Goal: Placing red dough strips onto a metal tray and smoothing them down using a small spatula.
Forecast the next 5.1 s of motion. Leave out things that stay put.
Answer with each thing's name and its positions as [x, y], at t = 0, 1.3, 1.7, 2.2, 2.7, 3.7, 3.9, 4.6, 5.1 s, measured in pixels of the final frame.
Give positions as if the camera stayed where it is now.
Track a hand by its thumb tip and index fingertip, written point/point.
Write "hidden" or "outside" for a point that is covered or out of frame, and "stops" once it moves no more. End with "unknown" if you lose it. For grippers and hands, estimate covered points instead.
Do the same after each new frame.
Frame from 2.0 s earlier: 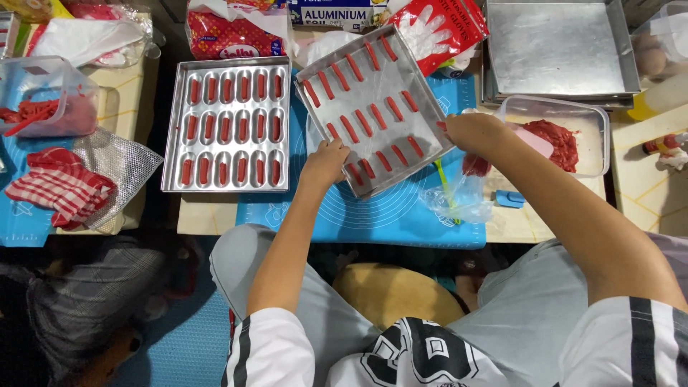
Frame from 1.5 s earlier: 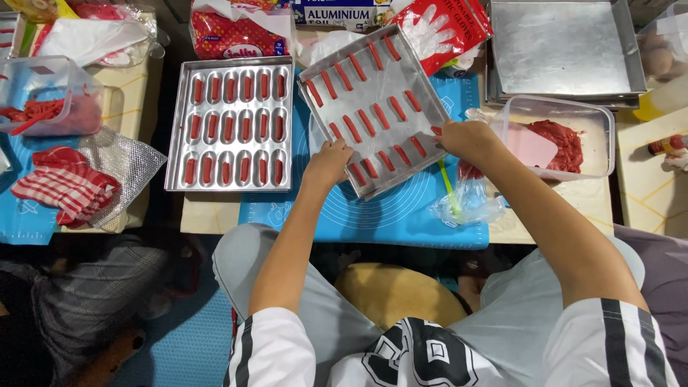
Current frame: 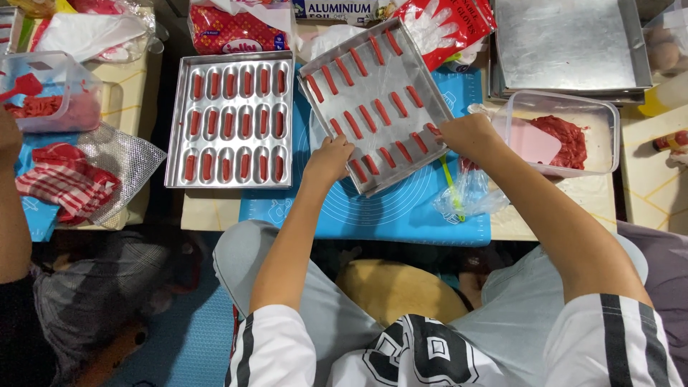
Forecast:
flat square metal tray with red dough strips: [375, 106] [377, 106] [378, 107] [381, 115] [378, 113] [359, 77] [347, 72] [372, 75] [375, 80]
clear plastic piping bag with red dough: [469, 174] [479, 163] [483, 150] [508, 168] [575, 173] [549, 146] stops
lime green spatula: [449, 180] [449, 180] [449, 180] [449, 180] [449, 180] [449, 175] [459, 178] [528, 197] [508, 181]
left hand: [345, 172]/[346, 160] [347, 172]/[348, 156] [348, 173]/[349, 155] [343, 160]/[332, 154] [337, 148]/[335, 135] [359, 152]/[360, 136] [357, 149]/[356, 134] [366, 155]/[365, 142] [366, 161]/[363, 141]
right hand: [453, 136]/[457, 141] [466, 140]/[465, 145] [455, 139]/[459, 144] [502, 135]/[510, 138] [557, 132]/[574, 135] [456, 193]/[462, 172] [476, 190]/[474, 183] [578, 234]/[552, 223] [516, 208]/[508, 202]

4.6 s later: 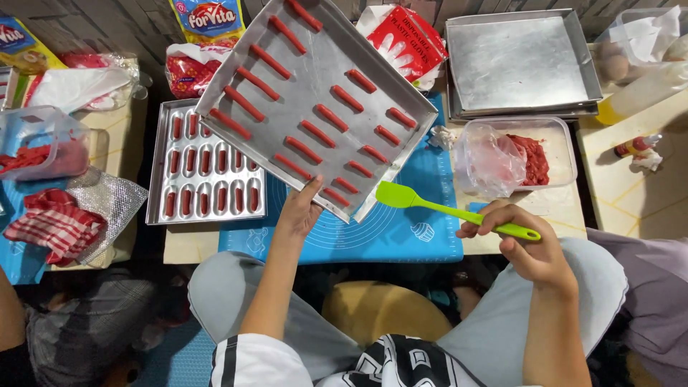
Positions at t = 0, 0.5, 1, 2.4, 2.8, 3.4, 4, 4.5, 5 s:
flat square metal tray with red dough strips: [317, 105] [323, 109] [326, 112] [334, 112] [334, 113] [325, 113] [326, 114] [339, 115] [336, 116]
lime green spatula: [454, 212] [435, 198] [429, 197] [416, 193] [426, 190] [431, 196] stops
right hand: [502, 245]/[484, 235] [445, 223]/[442, 218] [439, 219]/[437, 214] [435, 222]/[431, 216] [450, 221]/[449, 214] [457, 223]/[451, 211] [453, 224]/[446, 211] [452, 211]/[441, 198] [457, 213]/[445, 201]

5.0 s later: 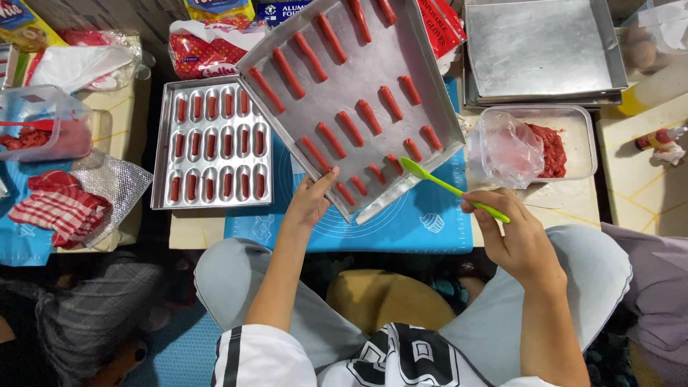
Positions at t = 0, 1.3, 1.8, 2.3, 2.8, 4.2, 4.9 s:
lime green spatula: [451, 189] [466, 173] [465, 188] [474, 186] [479, 175] [474, 172] [473, 166]
right hand: [479, 209]/[466, 196] [486, 203]/[480, 189] [498, 206]/[492, 200] [502, 204]/[500, 199] [503, 196]/[505, 185] [493, 206]/[497, 198] [492, 202]/[494, 191]

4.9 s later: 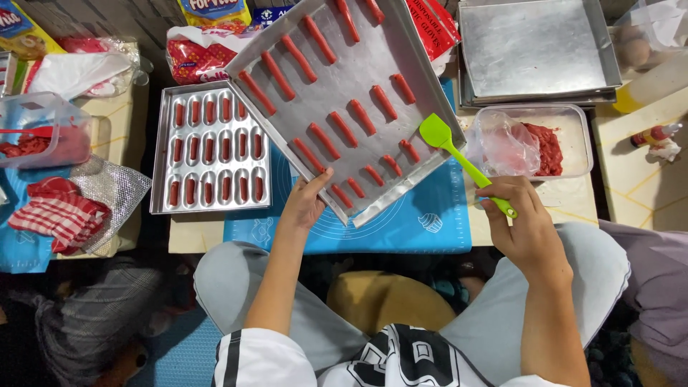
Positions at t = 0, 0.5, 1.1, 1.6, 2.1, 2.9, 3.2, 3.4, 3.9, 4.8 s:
lime green spatula: [468, 164] [481, 171] [470, 177] [474, 175] [441, 198] [418, 215] [416, 214] [432, 217] [411, 205] [416, 197]
right hand: [487, 201]/[489, 189] [501, 200]/[502, 191] [490, 201]/[496, 188] [492, 200]/[496, 186] [460, 217]/[458, 211] [433, 243]/[428, 234] [432, 245]/[427, 235] [460, 248]/[449, 236] [433, 240]/[428, 231] [443, 235]/[434, 219]

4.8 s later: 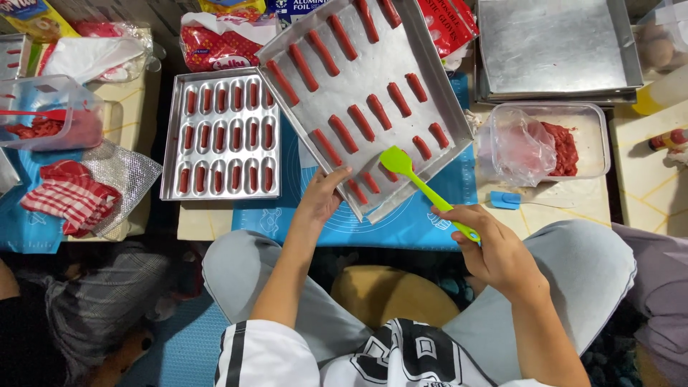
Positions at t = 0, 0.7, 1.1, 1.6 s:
flat square metal tray with red dough strips: [364, 102] [362, 102] [357, 97] [347, 93]
lime green spatula: [428, 192] [439, 183] [431, 204] [417, 224]
right hand: [454, 232]/[445, 216] [464, 226]/[455, 207] [461, 242]/[455, 226] [432, 258]/[429, 243]

